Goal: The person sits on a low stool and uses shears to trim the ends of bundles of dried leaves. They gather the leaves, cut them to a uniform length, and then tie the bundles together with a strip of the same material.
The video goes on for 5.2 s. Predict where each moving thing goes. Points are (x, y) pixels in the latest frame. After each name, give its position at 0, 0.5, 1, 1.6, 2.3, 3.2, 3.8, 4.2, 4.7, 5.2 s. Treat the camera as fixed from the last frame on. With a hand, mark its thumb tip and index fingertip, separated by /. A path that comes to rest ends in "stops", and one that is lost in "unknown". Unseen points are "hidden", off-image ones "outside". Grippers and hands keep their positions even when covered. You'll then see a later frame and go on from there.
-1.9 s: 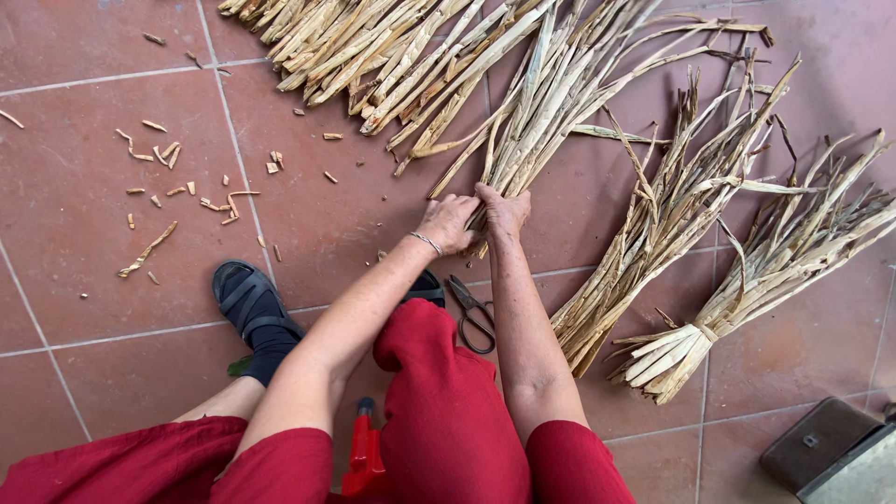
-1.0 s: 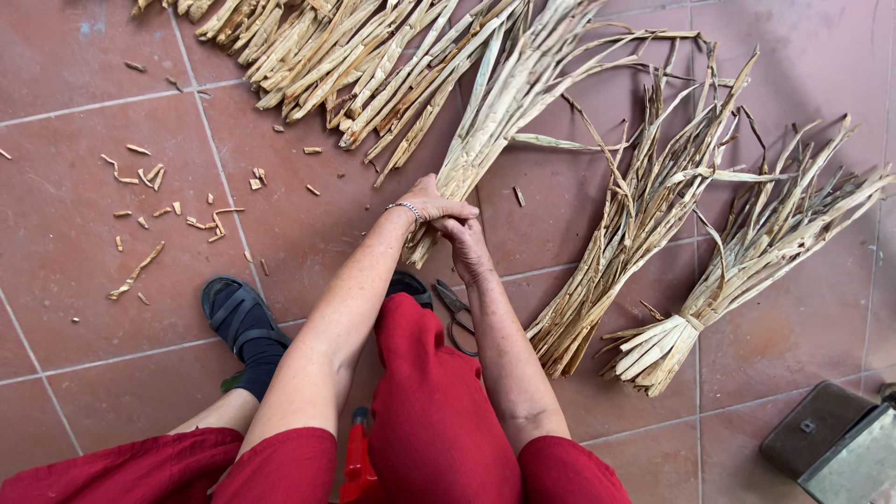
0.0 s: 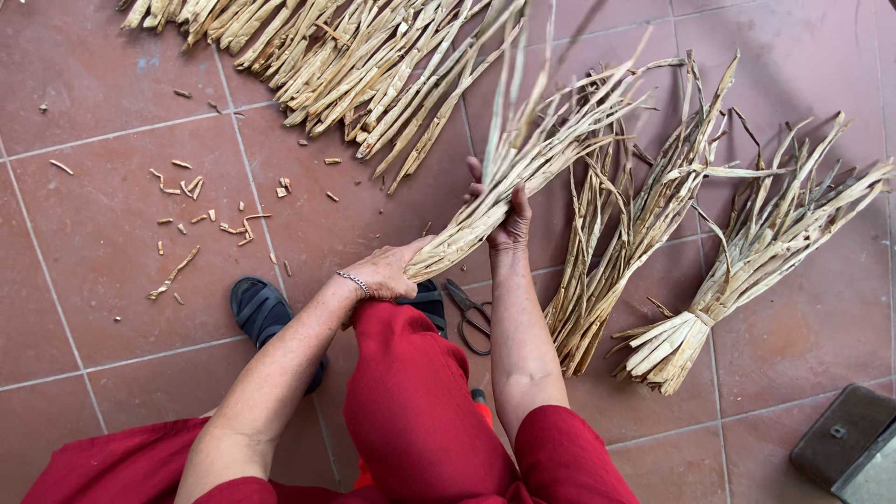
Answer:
loose bundle of dried leaves: (512, 185) (515, 175) (472, 165) (382, 165) (165, 289) (90, 301) (96, 255) (149, 263) (190, 256) (196, 262)
left hand: (410, 292)/(437, 233) (463, 242)/(457, 162) (442, 202)/(458, 161) (386, 220)/(386, 169) (244, 308)/(108, 271) (200, 307)/(66, 280) (126, 258)/(81, 257) (156, 264)/(134, 252) (210, 275)/(194, 259) (231, 284)/(217, 257)
right hand: (521, 185)/(492, 152) (475, 170)/(477, 164) (570, 205)/(581, 191) (509, 210)/(489, 178) (90, 344)/(95, 274) (59, 386)/(32, 287) (36, 301)/(65, 254) (264, 310)/(262, 259) (468, 323)/(475, 298) (483, 337)/(491, 315)

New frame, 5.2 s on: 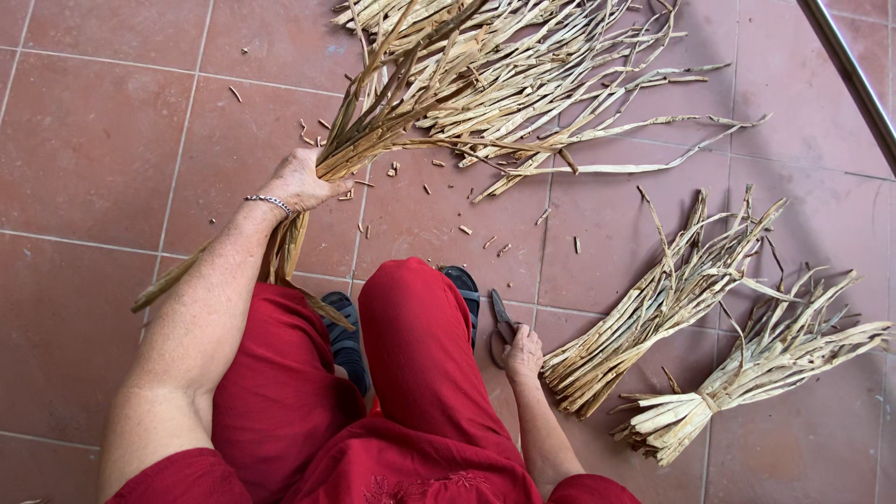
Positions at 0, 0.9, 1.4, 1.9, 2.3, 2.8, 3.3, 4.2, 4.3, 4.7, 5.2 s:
loose bundle of dried leaves: (333, 160) (334, 167) (332, 169) (326, 174) (317, 184) (304, 188) (295, 192) (271, 197) (271, 198) (267, 196) (259, 187)
black metal shears: (503, 322) (473, 224) (472, 224) (471, 213) (475, 218) (474, 220) (473, 222) (469, 217) (469, 218) (495, 222) (500, 219)
left hand: (350, 186)/(346, 165) (350, 190)/(342, 164) (352, 191)/(341, 166) (352, 190)/(339, 164) (353, 197)/(340, 170) (347, 194)/(331, 175) (343, 198)/(318, 180) (321, 197)/(319, 177) (321, 198)/(318, 178) (316, 191)/(313, 174) (306, 180)/(307, 174)
right hand: (501, 339)/(516, 321) (495, 213)/(457, 206) (480, 216)/(455, 219) (483, 206)/(455, 200) (480, 211)/(458, 211) (454, 225)/(479, 193) (454, 228)/(479, 195) (448, 222)/(476, 191) (449, 222)/(471, 194) (482, 218)/(490, 197) (502, 211)/(482, 206)

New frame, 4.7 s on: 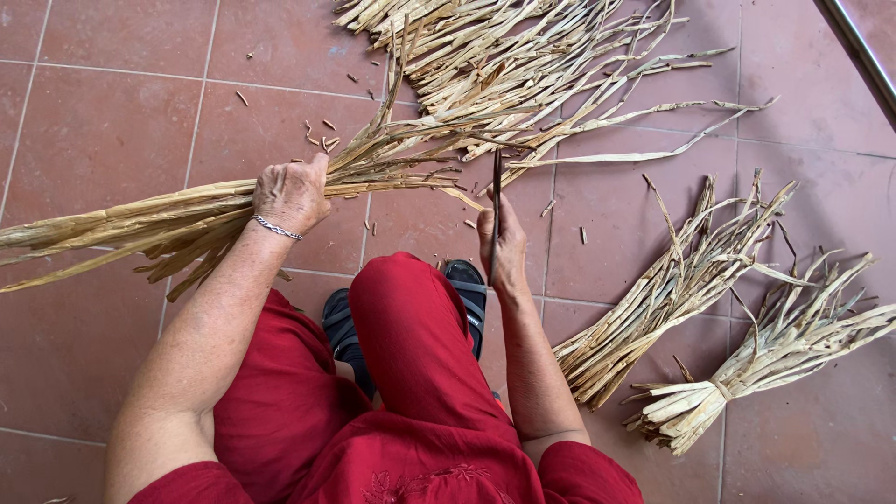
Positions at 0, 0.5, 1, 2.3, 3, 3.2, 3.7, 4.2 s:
loose bundle of dried leaves: (273, 193) (265, 185) (261, 185) (258, 179) (256, 180) (258, 178) (261, 180) (265, 186)
black metal shears: (496, 210) (499, 207) (500, 211) (510, 219) (500, 216) (499, 214) (511, 215) (518, 209)
left hand: (320, 187)/(317, 171) (310, 177)/(311, 171) (307, 178)/(309, 171) (299, 164)/(301, 162) (299, 169)/(302, 163) (301, 168)/(305, 163) (304, 169)/(311, 163) (320, 179)/(319, 172)
right hand: (484, 207)/(492, 187) (503, 200)/(484, 196) (500, 206)/(482, 200) (512, 217)/(495, 203) (489, 214)/(500, 194) (483, 212)/(502, 189) (500, 211)/(499, 206) (505, 197)/(514, 186)

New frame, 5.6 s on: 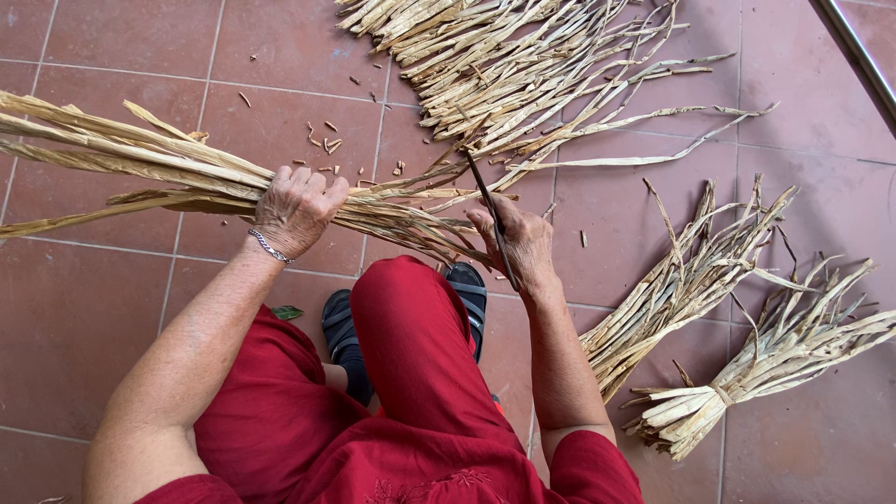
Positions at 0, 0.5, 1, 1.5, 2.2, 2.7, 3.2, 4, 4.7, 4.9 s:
loose bundle of dried leaves: (259, 189) (263, 188) (262, 189) (267, 194) (259, 190) (267, 196) (268, 196) (284, 209) (296, 221) (294, 221)
black metal shears: (491, 214) (504, 213) (513, 213) (506, 204) (558, 209) stops
left hand: (337, 192)/(335, 184) (336, 193)/(337, 184) (334, 194)/(342, 181) (343, 208)/(351, 192) (302, 182)/(311, 171) (313, 194)/(323, 181) (314, 199)/(323, 187) (312, 212)/(327, 198) (324, 235)/(335, 209) (321, 234)/(333, 211)
right hand: (470, 213)/(484, 194) (488, 206)/(495, 195) (495, 208)/(503, 198) (481, 205)/(505, 179) (555, 196)/(541, 191) (542, 191)/(532, 194) (543, 200)/(536, 188) (544, 200)/(539, 201) (553, 206)/(536, 187) (543, 205)/(538, 191)

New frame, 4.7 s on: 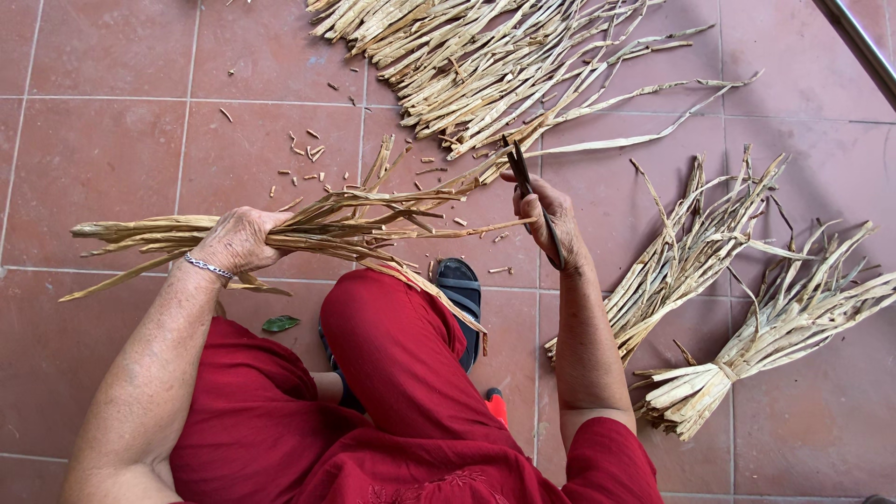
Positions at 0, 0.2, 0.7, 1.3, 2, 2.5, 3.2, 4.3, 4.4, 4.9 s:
loose bundle of dried leaves: (266, 232) (265, 233) (267, 224) (265, 221) (247, 202) (268, 189) (283, 186) (287, 193) (287, 194) (277, 192)
black metal shears: (532, 200) (530, 197) (545, 187) (505, 211) (521, 212) (442, 230) (414, 200) (420, 196) (419, 195) (442, 214)
left hand: (297, 244)/(306, 217) (294, 243)/(305, 219) (293, 239)/(295, 216) (286, 239)/(289, 216) (279, 215)/(269, 196) (308, 197)/(292, 185) (325, 201)/(305, 186) (326, 213)/(308, 195) (327, 214)/(311, 193) (315, 203)/(299, 187)
right hand: (524, 193)/(508, 175) (515, 193)/(511, 179) (540, 180)/(523, 179) (492, 201)/(489, 182) (531, 194)/(504, 206) (434, 228)/(427, 214) (402, 184)/(395, 198) (408, 182)/(403, 182) (408, 181)/(403, 183) (438, 207)/(426, 211)

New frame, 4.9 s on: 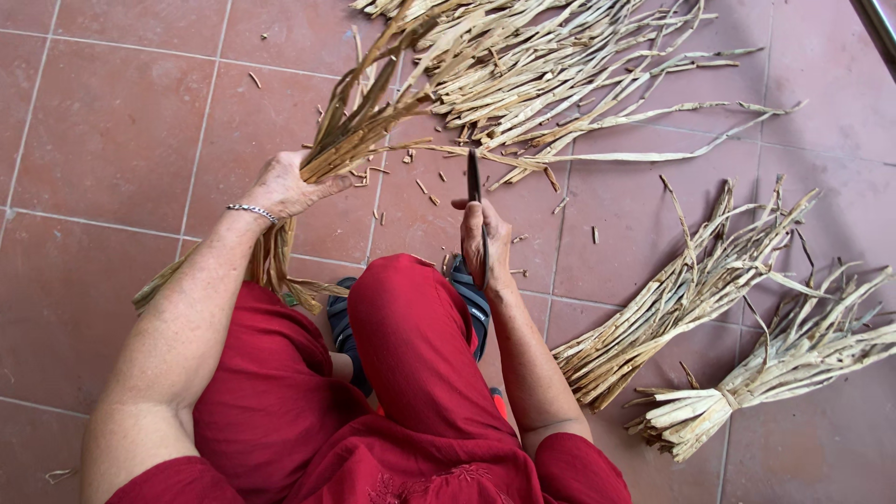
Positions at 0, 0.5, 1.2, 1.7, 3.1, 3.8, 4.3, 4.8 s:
loose bundle of dried leaves: (314, 168) (314, 169) (277, 145) (285, 139) (458, 137) (428, 137) (433, 155) (435, 158)
black metal shears: (476, 210) (533, 215) (512, 242) (529, 272) (568, 189) (556, 207) (578, 190) (563, 197)
left hand: (351, 184)/(335, 166) (349, 187)/(334, 167) (316, 139)/(314, 144) (319, 130)/(322, 153) (490, 150)/(478, 121) (456, 169)/(449, 154) (455, 190)/(448, 174) (457, 193)/(454, 173)
right hand: (475, 203)/(460, 206) (540, 202)/(516, 197) (497, 235)/(509, 243) (514, 278)/(534, 261) (559, 180)/(560, 157) (547, 197)/(543, 177) (554, 181)/(583, 140) (548, 186)/(550, 171)

